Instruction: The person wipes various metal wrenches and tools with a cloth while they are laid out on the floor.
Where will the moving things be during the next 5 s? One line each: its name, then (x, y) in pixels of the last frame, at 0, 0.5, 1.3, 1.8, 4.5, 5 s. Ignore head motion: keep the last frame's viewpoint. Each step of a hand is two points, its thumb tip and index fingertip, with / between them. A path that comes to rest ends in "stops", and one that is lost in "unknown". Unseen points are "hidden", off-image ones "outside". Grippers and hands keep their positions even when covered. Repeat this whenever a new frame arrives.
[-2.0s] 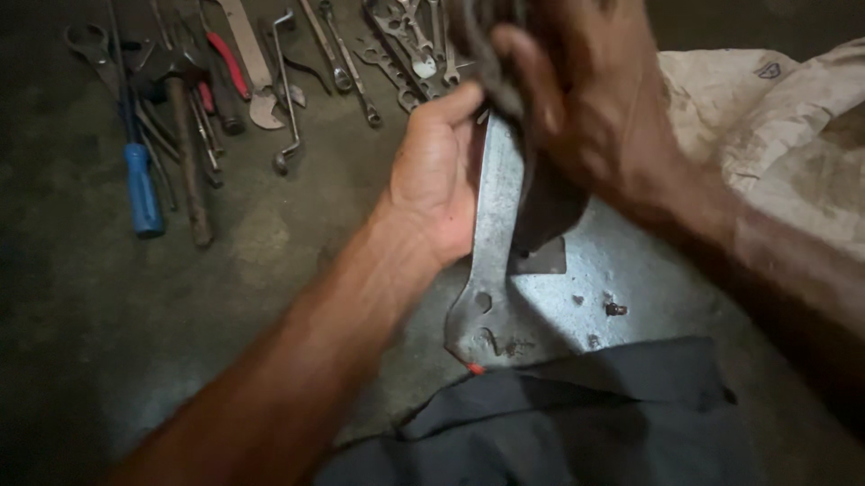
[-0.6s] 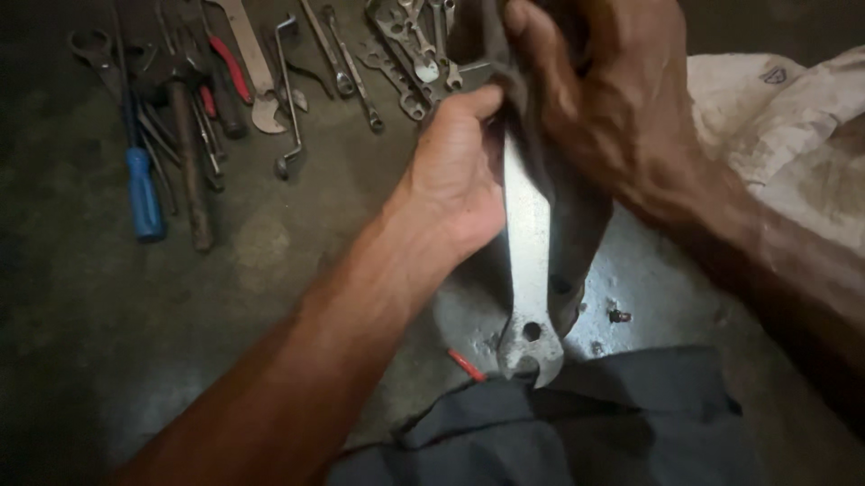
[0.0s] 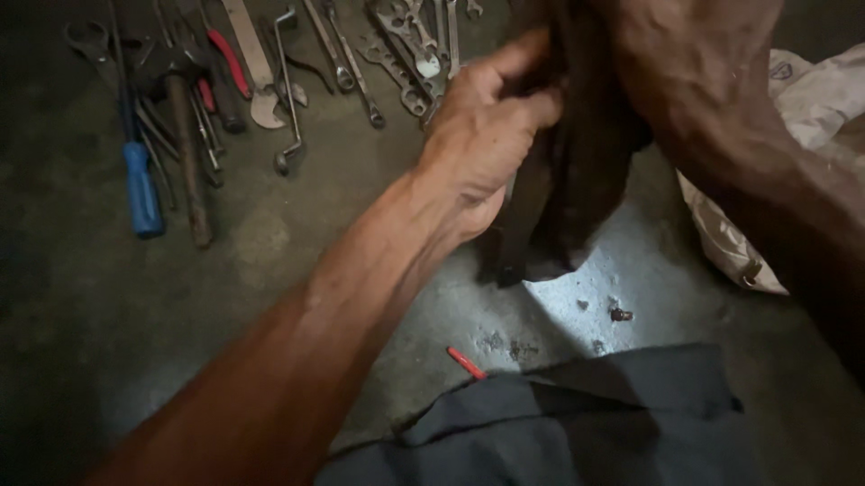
large flat double open-ended wrench: (535, 149) (542, 91) (496, 132) (531, 134) (502, 152) (504, 150)
dark grey wiping cloth: (584, 135) (585, 105) (536, 137) (553, 108) hidden (550, 74)
left hand: (570, 97)/(578, 27) (543, 62)/outside (512, 111)/(525, 115) (533, 118)/(543, 84) (494, 65)/(542, 60) (491, 42)/(532, 26)
right hand: outside outside (537, 89)/(531, 66) (554, 43)/(564, 17) unknown

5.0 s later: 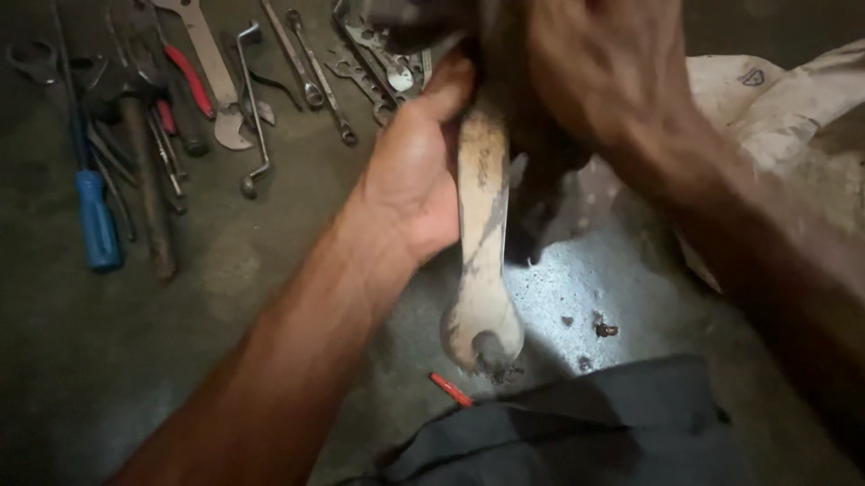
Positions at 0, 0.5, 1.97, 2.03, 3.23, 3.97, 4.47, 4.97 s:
large flat double open-ended wrench: (484, 169) (481, 180) (486, 158) (479, 150) (484, 166) (470, 151) (496, 149) (463, 188)
dark grey wiping cloth: (527, 94) (491, 85) (530, 111) (539, 116) hidden (526, 124) (494, 128) (463, 133)
left hand: (467, 60)/(508, 44) (453, 59)/(491, 52) (469, 77)/(482, 42) (461, 76)/(469, 45) (432, 39)/(514, 31) (471, 47)/(517, 30) (507, 35)/(539, 31) (445, 50)/(487, 61)
right hand: outside/(461, 11) (460, 47)/(453, 38) outside outside unknown

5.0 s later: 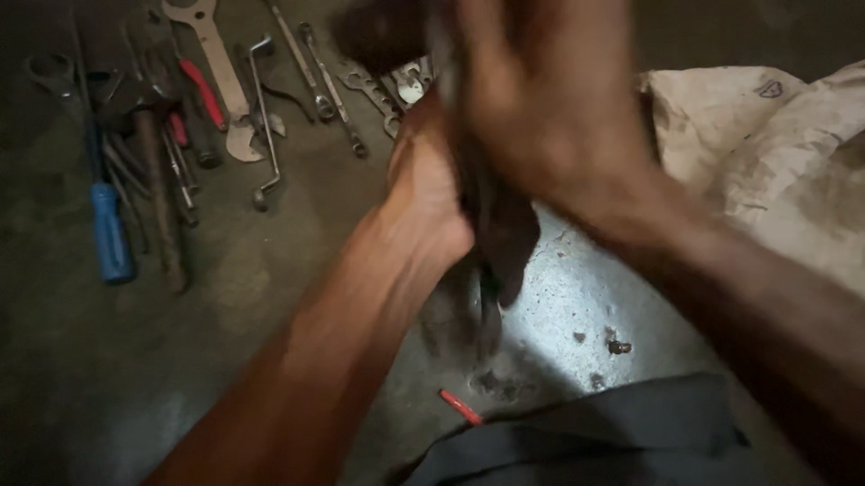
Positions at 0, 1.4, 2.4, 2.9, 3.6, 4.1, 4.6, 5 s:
large flat double open-ended wrench: (473, 203) (415, 147) (495, 147) (487, 131) (461, 162) (444, 178) (484, 153) (437, 148)
dark grey wiping cloth: (473, 149) (430, 101) (503, 100) (535, 100) (475, 70) (482, 152) (528, 115) (557, 140)
left hand: (456, 68)/(497, 78) (415, 7)/outside (508, 97)/(511, 4) (498, 86)/(496, 11) (454, 70)/(503, 71) (441, 62)/(491, 50) (497, 90)/(515, 39) (448, 89)/(474, 43)
right hand: outside (444, 56)/(427, 37) unknown

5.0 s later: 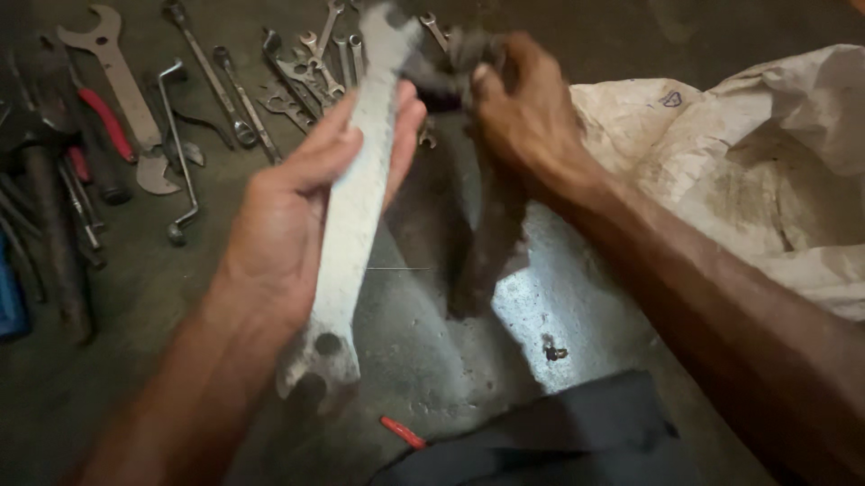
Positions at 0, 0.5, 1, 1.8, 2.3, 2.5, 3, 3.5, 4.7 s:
large flat double open-ended wrench: (358, 196) (343, 167) (320, 141) (306, 72) (301, 66) (298, 56) (309, 69) (316, 76) (322, 68)
dark grey wiping cloth: (493, 169) (474, 297) stops
left hand: (361, 137)/(391, 84) (332, 105)/(350, 55) (303, 94)/(319, 53) (270, 54)/(280, 17) (270, 85)/(263, 42) (273, 91)/(270, 46) (295, 107)/(280, 55) (322, 111)/(279, 50) (292, 125)/(280, 78)
right hand: (481, 69)/(484, 48) (400, 150)/(406, 151) (308, 144)/(343, 97) (299, 89)/(313, 28) (307, 86)/(298, 23) (306, 70)/(292, 26) (311, 72)/(300, 46) (351, 123)/(306, 61) (328, 83)/(328, 41)

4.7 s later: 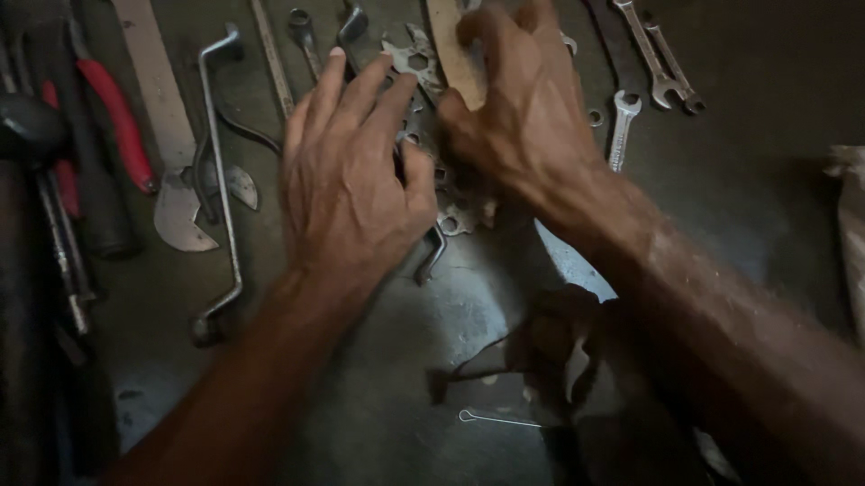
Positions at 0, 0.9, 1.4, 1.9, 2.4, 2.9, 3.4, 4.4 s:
large flat double open-ended wrench: (462, 74) (433, 49) (437, 53) (443, 60) stops
slim double ring spanner: (338, 128) (338, 128) (338, 128) (338, 128) (338, 128) (338, 128) (335, 110) (327, 98)
left hand: (403, 149)/(395, 78) (408, 147)/(403, 70) (408, 144)/(406, 70) (418, 123)/(400, 53) (354, 114)/(352, 45) (318, 152)/(310, 99) (311, 189)/(320, 137) (271, 208)/(252, 134)
right hand: (456, 90)/(472, 30) (427, 114)/(423, 57) (470, 123)/(483, 66) (399, 119)/(415, 8) (403, 167)/(377, 61) (382, 208)/(340, 102) (382, 187)/(351, 147) (379, 166)/(382, 147)

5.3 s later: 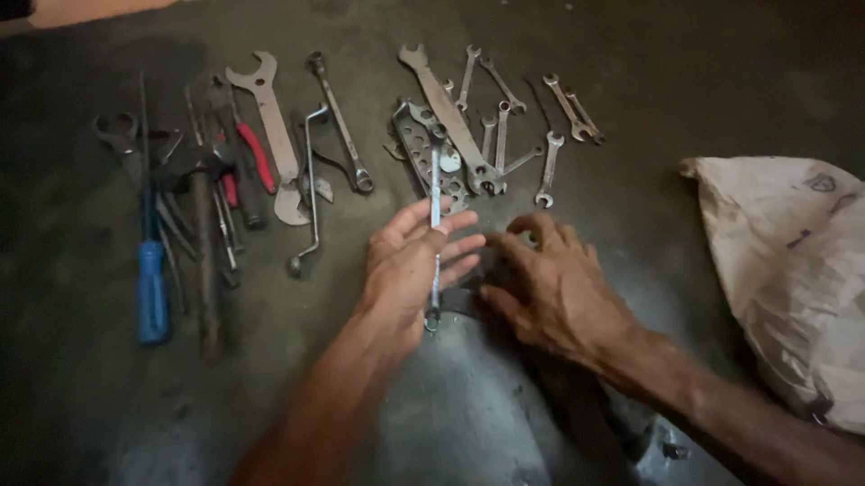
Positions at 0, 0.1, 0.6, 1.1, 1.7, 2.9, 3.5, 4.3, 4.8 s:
dark grey wiping cloth: (574, 371) (570, 366) (530, 302) (547, 244) (563, 273) (511, 215) (528, 202) (522, 220) (509, 242)
slim double ring spanner: (435, 227) (443, 240) (503, 296) (525, 259) (557, 284) hidden (483, 153) (471, 174) (444, 146)
left hand: (442, 224)/(449, 200) (450, 238)/(456, 213) (509, 282)/(517, 219) (529, 276)/(537, 195) (567, 278)/(568, 228) (514, 218)/(522, 198) (477, 111)/(492, 114) (470, 75)/(501, 134) (459, 109)/(473, 98)
right hand: (490, 296)/(496, 235) (510, 315)/(498, 252) (509, 261)/(507, 208) (587, 137)/(588, 121) (561, 148)/(565, 136) (538, 243)/(530, 193) (591, 150)/(574, 134) (571, 185)/(582, 150) (550, 225)/(553, 172)

